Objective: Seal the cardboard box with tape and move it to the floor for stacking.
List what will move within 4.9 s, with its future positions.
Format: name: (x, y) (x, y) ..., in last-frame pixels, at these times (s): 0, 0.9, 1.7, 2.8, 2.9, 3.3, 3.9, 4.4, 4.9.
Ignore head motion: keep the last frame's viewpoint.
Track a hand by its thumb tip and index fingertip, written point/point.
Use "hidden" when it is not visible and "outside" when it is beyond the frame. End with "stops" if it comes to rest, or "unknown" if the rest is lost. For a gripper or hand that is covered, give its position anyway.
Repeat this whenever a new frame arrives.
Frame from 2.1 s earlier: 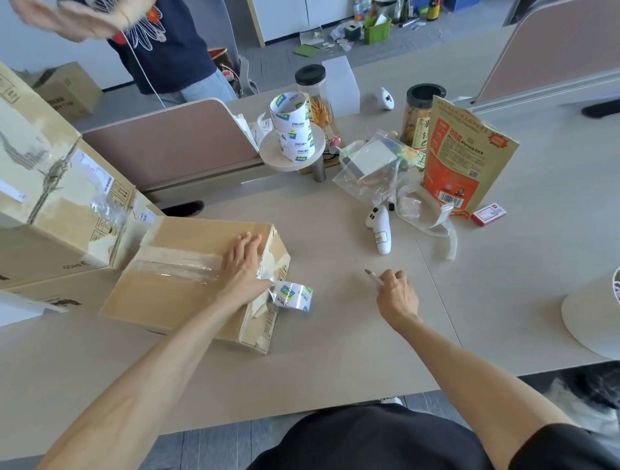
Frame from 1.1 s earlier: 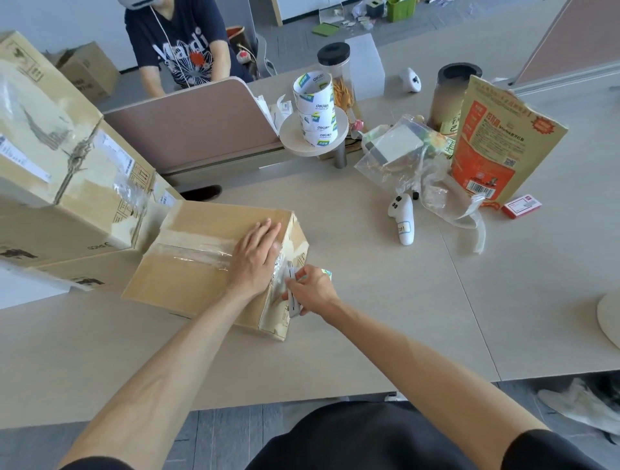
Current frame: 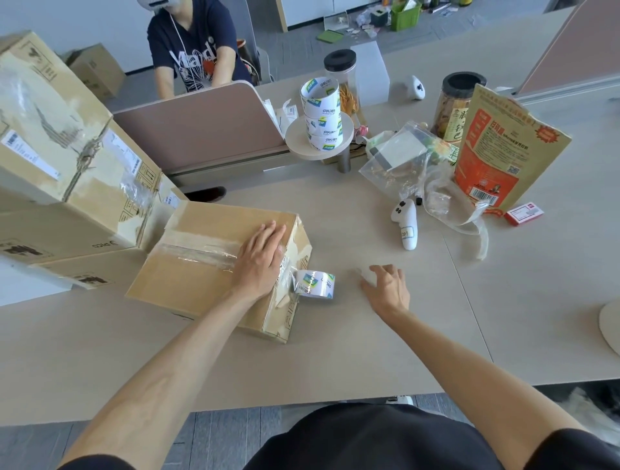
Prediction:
roll of clear tape: (316, 284) (315, 288) (319, 297) (310, 291) stops
silver utility knife: (372, 278) (381, 283) (381, 283) (310, 291) (307, 293) (302, 278) (306, 279) (301, 282) (339, 270)
left hand: (278, 247)/(280, 230) (292, 267)/(282, 223) (288, 282)/(283, 224) (283, 239)/(285, 222) (281, 242)/(284, 224) stops
right hand: (362, 280)/(368, 274) (298, 280)/(300, 273) (306, 280)/(321, 285) (306, 279)/(306, 283) (303, 281)/(303, 284) (302, 278)/(301, 284) (304, 284)/(304, 281) (301, 284)/(303, 287) (337, 272)/(337, 274)

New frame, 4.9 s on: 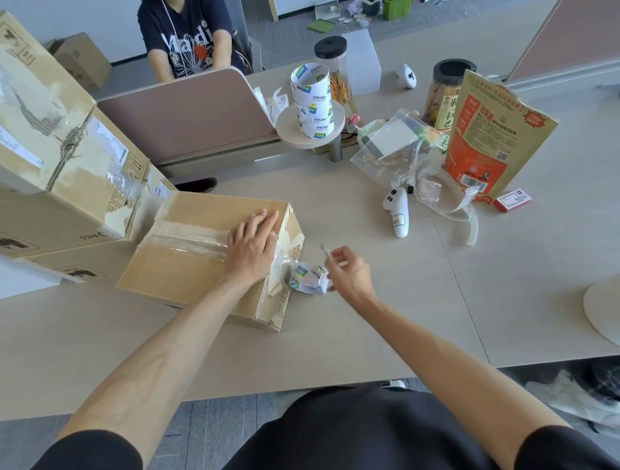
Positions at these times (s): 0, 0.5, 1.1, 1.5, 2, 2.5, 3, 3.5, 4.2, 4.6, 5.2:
roll of clear tape: (309, 278) (306, 277) (309, 283) (334, 275) (297, 228) (214, 194) (193, 144) (191, 108) (219, 115) (221, 115) (234, 123)
silver utility knife: (331, 258) (364, 273) stops
left hand: (271, 234)/(273, 216) (270, 233)/(275, 216) (284, 254)/(275, 210) (281, 272)/(273, 210) (266, 215)/(270, 206) (215, 167)/(212, 172) (198, 113)/(198, 118) (184, 87)/(183, 92) (197, 59)/(197, 66) (207, 51)/(206, 58) (220, 62)/(216, 67)
right hand: (329, 259)/(329, 261) (303, 256)/(306, 254) (297, 267)/(297, 271) (330, 250)/(328, 255) (301, 203)/(299, 210) (227, 174)/(214, 170) (196, 129)/(211, 101) (194, 96)/(212, 117) (222, 90)/(233, 111) (223, 88)/(240, 111) (233, 99)/(244, 117)

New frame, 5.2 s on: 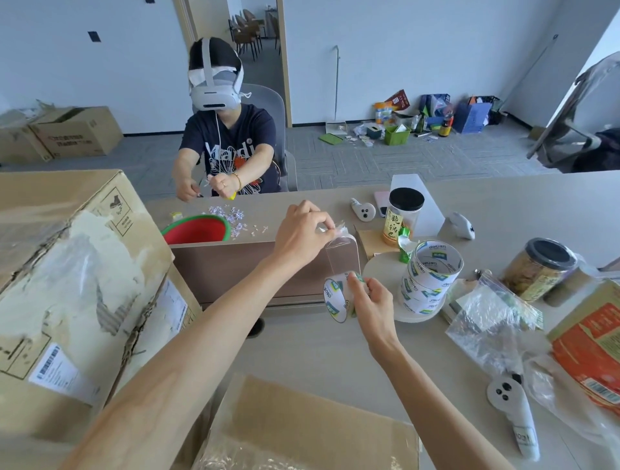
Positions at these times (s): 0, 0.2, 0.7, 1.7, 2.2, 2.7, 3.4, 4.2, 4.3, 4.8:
taped brown cardboard box: (310, 436) (310, 436) (310, 436) (310, 436) outside (312, 466) outside outside outside hidden
left hand: (339, 230)/(331, 232) (337, 228)/(331, 232) (347, 225)/(317, 222) outside/(253, 462) outside outside outside unknown
right hand: (351, 274)/(362, 297) (349, 271)/(362, 296) (346, 270)/(355, 294) (380, 443)/(376, 426) outside outside outside unknown

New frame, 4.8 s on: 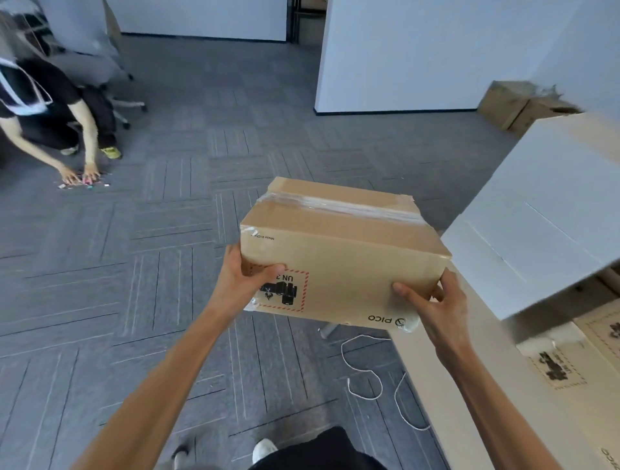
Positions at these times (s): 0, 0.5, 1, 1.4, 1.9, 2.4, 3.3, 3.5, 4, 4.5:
taped brown cardboard box: (341, 255) (299, 164) (307, 116) (352, 98) (422, 119) (441, 145) (395, 250) (394, 262) (397, 270) (396, 272)
left hand: (285, 269)/(259, 243) (261, 174)/(239, 166) (280, 117)/(265, 117) (329, 94)/(325, 90) (406, 101)/(410, 103) (442, 131)/(453, 132) (404, 234)/(416, 242) (403, 244)/(415, 253) (404, 252)/(414, 256) (400, 254)/(413, 257)
right hand: (396, 288)/(415, 265) (332, 185)/(347, 172) (334, 133)/(347, 127) (366, 114)/(380, 113) (421, 131)/(433, 139) (425, 142)/(432, 143) (376, 243)/(376, 249) (375, 251)/(374, 258) (375, 262)/(375, 261) (371, 261)/(371, 264)

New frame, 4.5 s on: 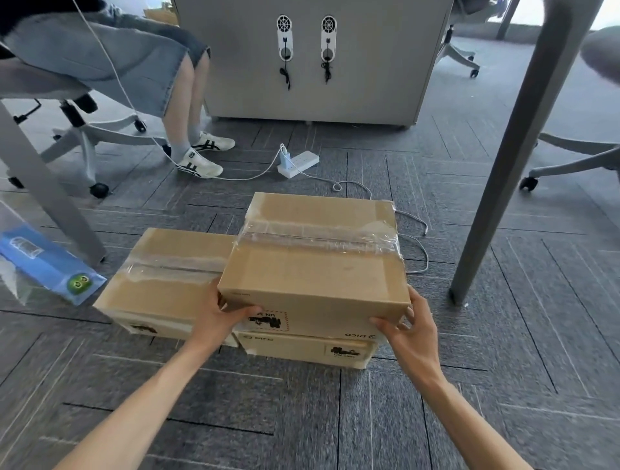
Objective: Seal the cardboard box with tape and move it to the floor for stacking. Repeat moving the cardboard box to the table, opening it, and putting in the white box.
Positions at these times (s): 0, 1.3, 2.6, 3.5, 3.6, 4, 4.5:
taped brown cardboard box: (318, 264) (307, 237) (307, 237) hidden hidden hidden hidden

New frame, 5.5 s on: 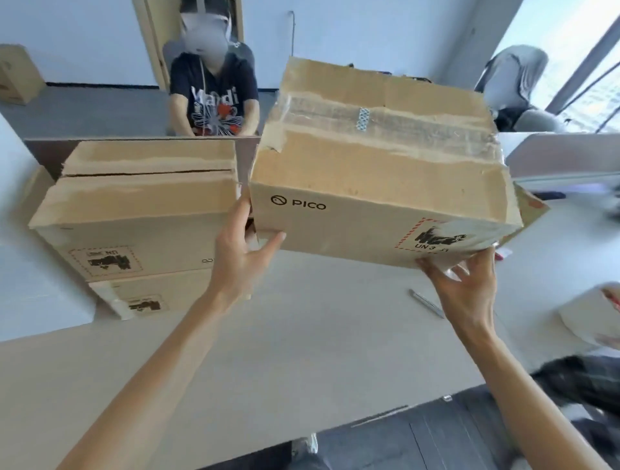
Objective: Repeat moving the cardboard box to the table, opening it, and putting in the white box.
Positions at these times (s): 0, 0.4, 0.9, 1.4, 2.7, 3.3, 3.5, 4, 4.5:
brown PICO box with loose flaps: (383, 167) (384, 265) (369, 315) (380, 328) (366, 341) (351, 317) (353, 318) (353, 319) (355, 330)
left hand: (279, 236)/(270, 197) (308, 313)/(303, 275) (334, 361)/(304, 345) (284, 325)/(294, 326) (328, 328)/(322, 314) (302, 274)/(302, 248) (324, 288)/(327, 280) (342, 317)/(340, 316) (281, 323)/(277, 310)
right hand: (419, 259)/(458, 233) (433, 328)/(466, 303) (432, 333)/(428, 320) (470, 302)/(448, 303) (396, 315)/(389, 286) (365, 273)/(366, 245) (359, 276)/(364, 247) (358, 288)/(366, 252) (359, 296)/(356, 274)

